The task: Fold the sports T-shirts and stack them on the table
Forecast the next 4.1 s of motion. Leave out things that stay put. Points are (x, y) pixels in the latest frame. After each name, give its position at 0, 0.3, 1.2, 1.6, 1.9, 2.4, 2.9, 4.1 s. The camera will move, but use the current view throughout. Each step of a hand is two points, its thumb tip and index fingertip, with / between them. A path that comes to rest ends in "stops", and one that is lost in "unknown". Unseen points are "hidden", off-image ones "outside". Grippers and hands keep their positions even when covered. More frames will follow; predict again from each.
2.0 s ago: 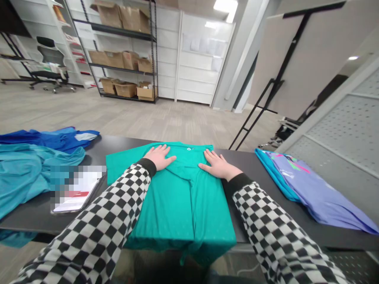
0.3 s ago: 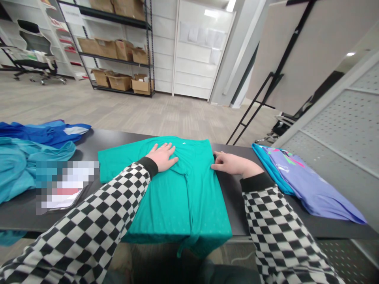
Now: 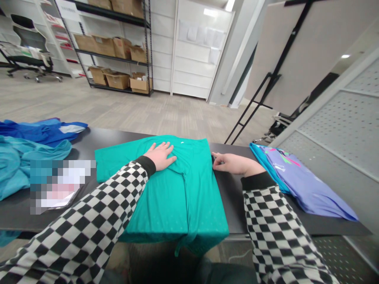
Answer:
left hand: (176, 157)/(173, 147) (176, 157)/(173, 147) (176, 157)/(173, 146) (176, 157)/(173, 146) (176, 157)/(173, 146) (180, 163)/(173, 146) (176, 160)/(181, 148) (181, 160)/(176, 149)
right hand: (213, 169)/(214, 172) (211, 171)/(213, 172) (216, 171)/(218, 173) (210, 164)/(211, 168) (213, 164)/(214, 168) (193, 163)/(197, 148) (193, 166)/(197, 150) (184, 157)/(189, 145)

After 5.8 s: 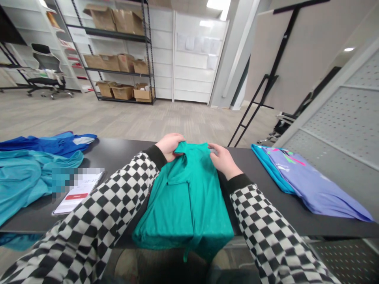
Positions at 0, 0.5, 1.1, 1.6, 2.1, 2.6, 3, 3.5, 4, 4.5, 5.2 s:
teal green sports T-shirt: (187, 199) (188, 199) (189, 199) (188, 199) (188, 200) (190, 196) (189, 194) (190, 202) (197, 203) (197, 197) (183, 193)
left hand: (190, 142)/(185, 139) (175, 147)/(177, 144) (177, 146)/(178, 147) (169, 146)/(170, 146) (172, 149)/(173, 147) (173, 145)/(174, 141) (139, 250)/(139, 241) (151, 262)/(146, 270) outside (170, 165)/(171, 163) (169, 145)/(170, 139)
right hand: (212, 154)/(207, 146) (200, 165)/(210, 168) (204, 167)/(209, 171) (209, 165)/(207, 165) (204, 167)/(207, 168) (206, 164)/(209, 164) (206, 164)/(208, 163) (205, 164)/(208, 163) (205, 164)/(208, 164) (206, 164)/(207, 164) (204, 159)/(204, 159)

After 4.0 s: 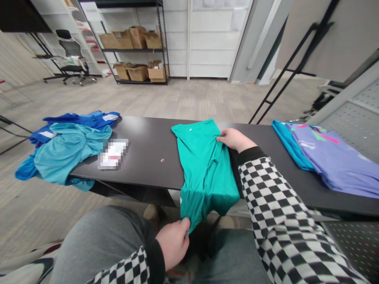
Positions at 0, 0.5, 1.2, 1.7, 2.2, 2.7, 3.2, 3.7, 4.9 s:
teal green sports T-shirt: (206, 172) (206, 167) (195, 165) (196, 164) (197, 166) (196, 166) (196, 166) (198, 164) (193, 168)
left hand: (184, 236)/(188, 235) (182, 138)/(183, 136) (182, 121)/(183, 115) (179, 185)/(176, 193) (173, 165)/(174, 171) (187, 124)/(187, 124) (183, 120)/(184, 119) (168, 195)/(175, 193) (166, 198)/(164, 202)
right hand: (217, 139)/(219, 139) (218, 139)/(219, 139) (216, 134)/(216, 135) (219, 125)/(217, 126) (207, 135)/(209, 135) (214, 128)/(213, 128) (215, 129)/(215, 127) (213, 130)/(215, 125) (176, 198)/(179, 204)

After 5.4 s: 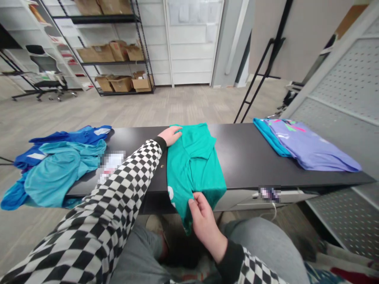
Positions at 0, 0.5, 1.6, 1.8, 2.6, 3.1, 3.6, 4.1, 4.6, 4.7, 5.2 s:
teal green sports T-shirt: (194, 172) (195, 172) (197, 173) (199, 173) (195, 168) (195, 169) (197, 180) (199, 199) (199, 211) (200, 209) (193, 147)
right hand: (190, 199)/(190, 206) (198, 204)/(195, 206) (195, 208)/(191, 212) (197, 207)/(195, 212) unknown

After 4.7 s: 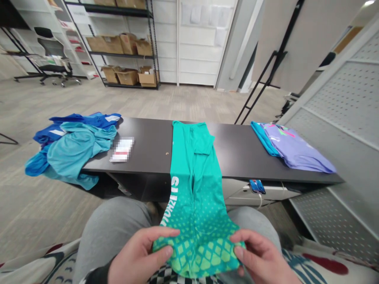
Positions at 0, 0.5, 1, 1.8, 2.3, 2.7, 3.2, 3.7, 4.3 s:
teal green sports T-shirt: (197, 192) (195, 141) (194, 144) (194, 149) (191, 158) (228, 186) outside (309, 142) (309, 142)
left hand: (172, 253)/(174, 231) (177, 110)/(178, 113) (178, 148)/(174, 138) (171, 171)/(175, 172) (172, 177)/(180, 179) unknown
right hand: (236, 249)/(232, 244) (212, 110)/(214, 111) (210, 142)/(212, 140) (219, 165)/(220, 168) (219, 178)/(212, 175) (303, 186)/(296, 183) outside (319, 113)/(330, 108) (266, 140)/(271, 141)

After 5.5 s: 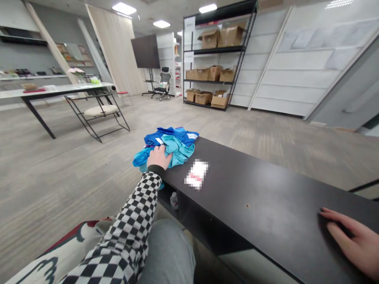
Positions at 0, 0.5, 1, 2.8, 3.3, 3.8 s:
light blue sports T-shirt: (175, 151) (186, 136) hidden (325, 217) outside outside
left hand: (172, 153)/(166, 150) (181, 77)/(183, 83) (274, 94)/(258, 104) unknown

